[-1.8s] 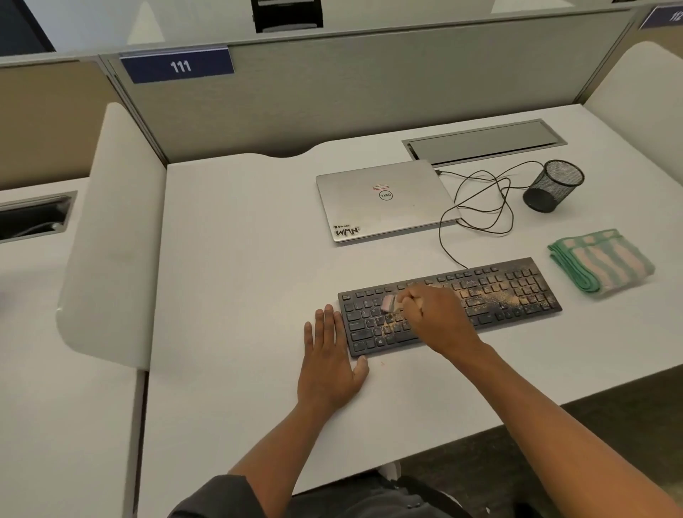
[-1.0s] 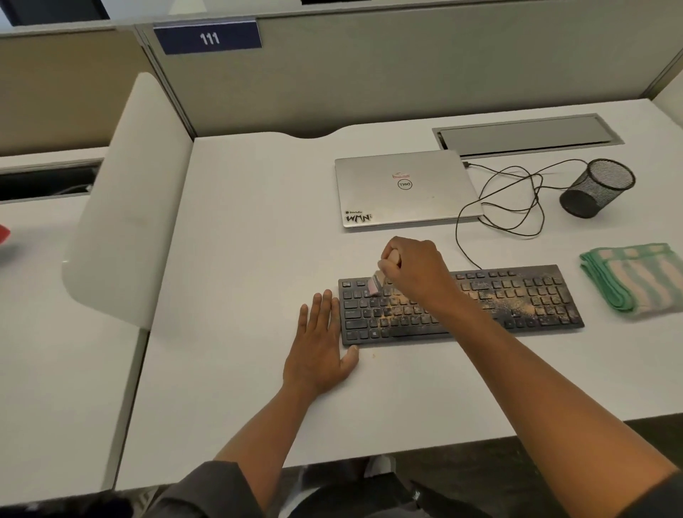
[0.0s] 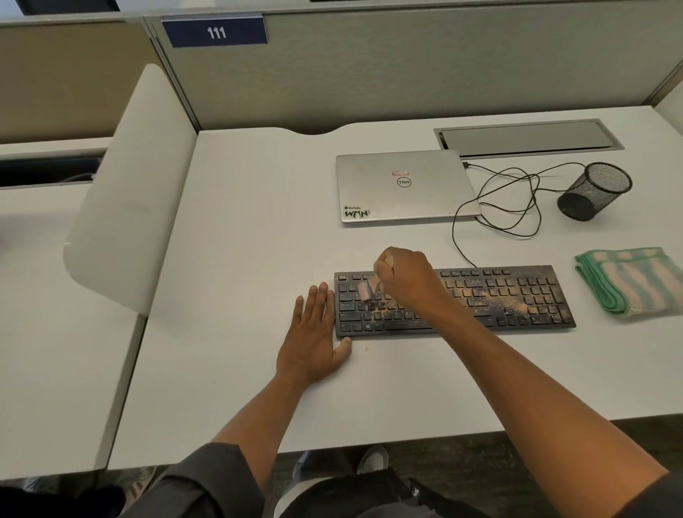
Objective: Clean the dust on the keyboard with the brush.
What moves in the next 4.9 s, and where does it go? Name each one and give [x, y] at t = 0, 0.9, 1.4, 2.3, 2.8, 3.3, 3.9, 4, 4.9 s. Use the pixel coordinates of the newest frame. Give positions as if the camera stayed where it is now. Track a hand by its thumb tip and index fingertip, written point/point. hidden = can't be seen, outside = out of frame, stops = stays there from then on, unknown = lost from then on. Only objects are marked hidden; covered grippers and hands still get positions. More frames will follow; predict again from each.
small paintbrush with wooden handle: [374, 283] [378, 293] [365, 298] [382, 305] [377, 294] [382, 306] [381, 310] [385, 321] [388, 306]
right hand: [380, 263]/[378, 275] [383, 261]/[380, 270] [373, 264]/[371, 276] [390, 266]/[388, 277] [387, 270]/[384, 279] [393, 279]/[390, 289] [393, 285]/[392, 298] [394, 287]/[394, 304] [399, 277]/[396, 289]

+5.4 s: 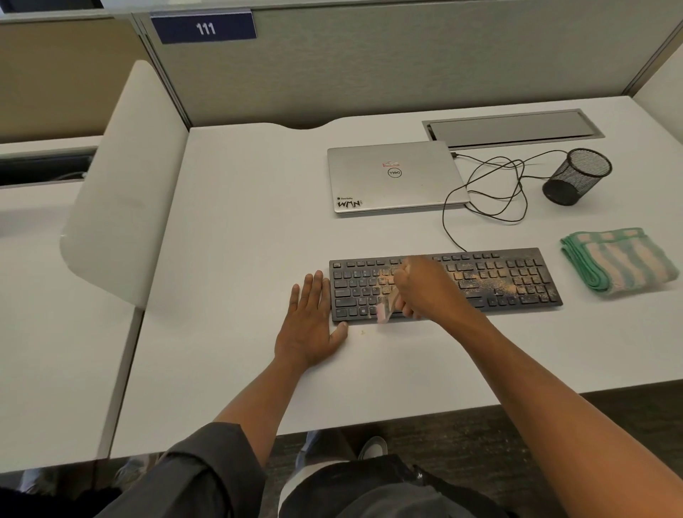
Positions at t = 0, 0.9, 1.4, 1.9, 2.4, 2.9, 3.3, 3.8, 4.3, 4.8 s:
small paintbrush with wooden handle: [390, 303] [382, 296] [375, 282] [376, 285] [359, 291] [361, 293] [371, 275] [384, 256] [388, 248] [394, 247]
right hand: [403, 273]/[399, 291] [398, 265]/[392, 284] [384, 251]/[381, 266] [383, 253]/[384, 271] [364, 258]/[367, 271] [367, 259]/[369, 275] [372, 251]/[374, 263] [389, 238]/[388, 249] [390, 234]/[398, 246] [395, 225]/[397, 234]

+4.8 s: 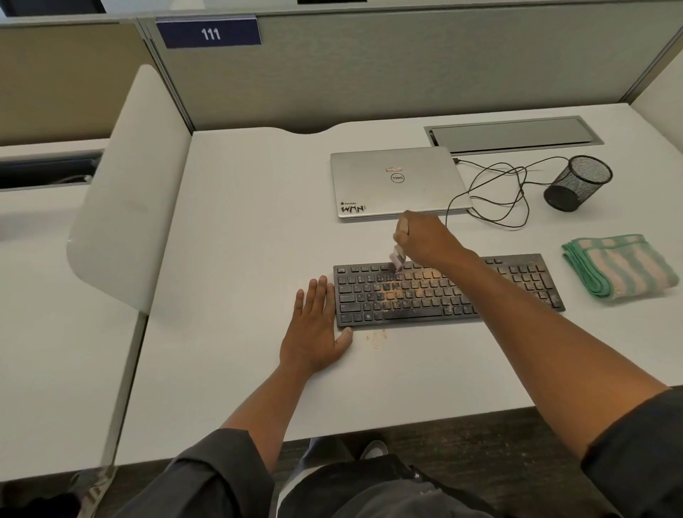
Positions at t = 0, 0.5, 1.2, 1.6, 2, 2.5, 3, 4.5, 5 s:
small paintbrush with wooden handle: [399, 253] [399, 244] [395, 263] [398, 274] [388, 277] [381, 273] [386, 268] [383, 278] [375, 284]
right hand: [400, 231]/[402, 240] [406, 242]/[400, 244] [397, 255]/[399, 261] [411, 270]/[399, 278] [393, 278]/[385, 283] [397, 269]/[387, 274] [399, 252]/[396, 262] [387, 257]/[387, 269] [383, 271]/[375, 277]

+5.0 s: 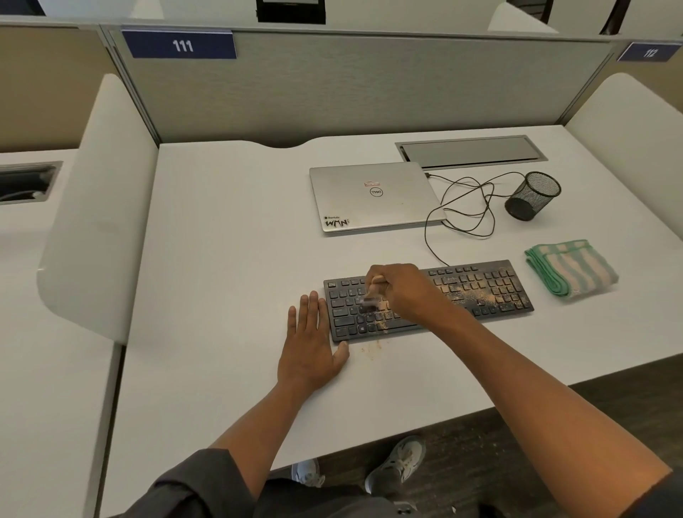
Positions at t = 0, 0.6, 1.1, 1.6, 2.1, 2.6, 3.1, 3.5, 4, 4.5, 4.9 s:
small paintbrush with wooden handle: [371, 297] [370, 297] [375, 300] [375, 307] [371, 306] [387, 317] [395, 315] [398, 317] [398, 312] [385, 308] [384, 309]
right hand: [379, 285]/[371, 290] [374, 272]/[375, 285] [383, 275]/[384, 288] [383, 276]/[381, 290] [381, 278]/[378, 289] [399, 294]/[395, 304] [409, 294]/[403, 303] [411, 298]/[404, 307] [406, 302]/[399, 308] [394, 295]/[390, 306] [396, 289]/[394, 302]

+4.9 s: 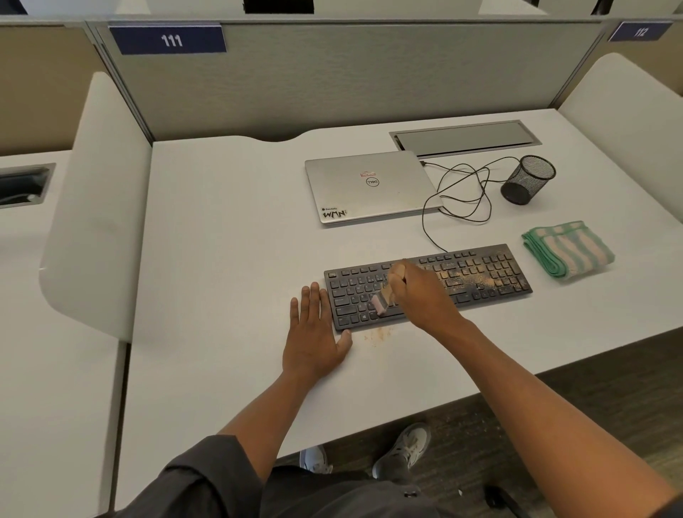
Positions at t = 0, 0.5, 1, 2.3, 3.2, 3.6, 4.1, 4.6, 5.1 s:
small paintbrush with wooden handle: [385, 296] [376, 306] [381, 305] [375, 293] [371, 310] [378, 311] [360, 285] [358, 284] [364, 291]
right hand: [396, 275]/[395, 288] [384, 276]/[383, 290] [389, 270]/[389, 283] [380, 276]/[376, 284] [378, 274]/[376, 285] [384, 275]/[379, 284] [372, 268]/[363, 274] [377, 266]/[367, 270] [381, 278]/[373, 278]

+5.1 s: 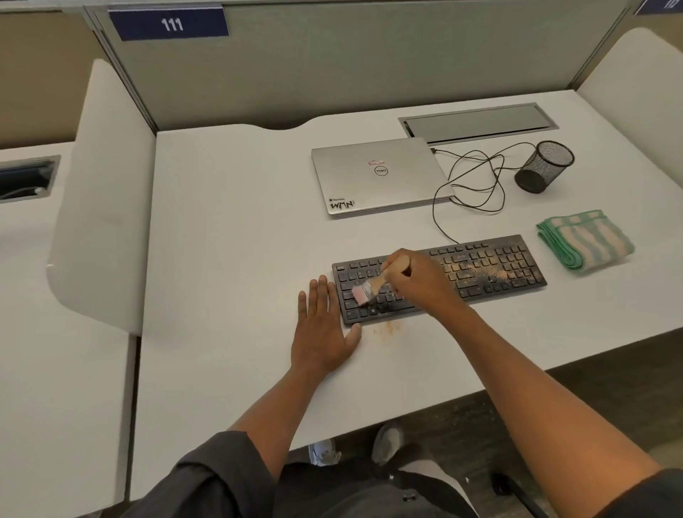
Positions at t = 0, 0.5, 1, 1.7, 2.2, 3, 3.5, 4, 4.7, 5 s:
small paintbrush with wooden handle: [374, 285] [405, 254] [402, 268] [395, 269] [399, 273] [406, 282] [402, 273] [398, 284] [407, 280] [401, 277]
right hand: [391, 272]/[382, 272] [416, 240]/[410, 247] [411, 243]/[406, 256] [405, 249]/[398, 261] [404, 249]/[399, 263] [415, 248]/[410, 260] [413, 247]/[409, 259] [405, 256]/[401, 269] [411, 253]/[408, 267] [407, 259]/[400, 268]

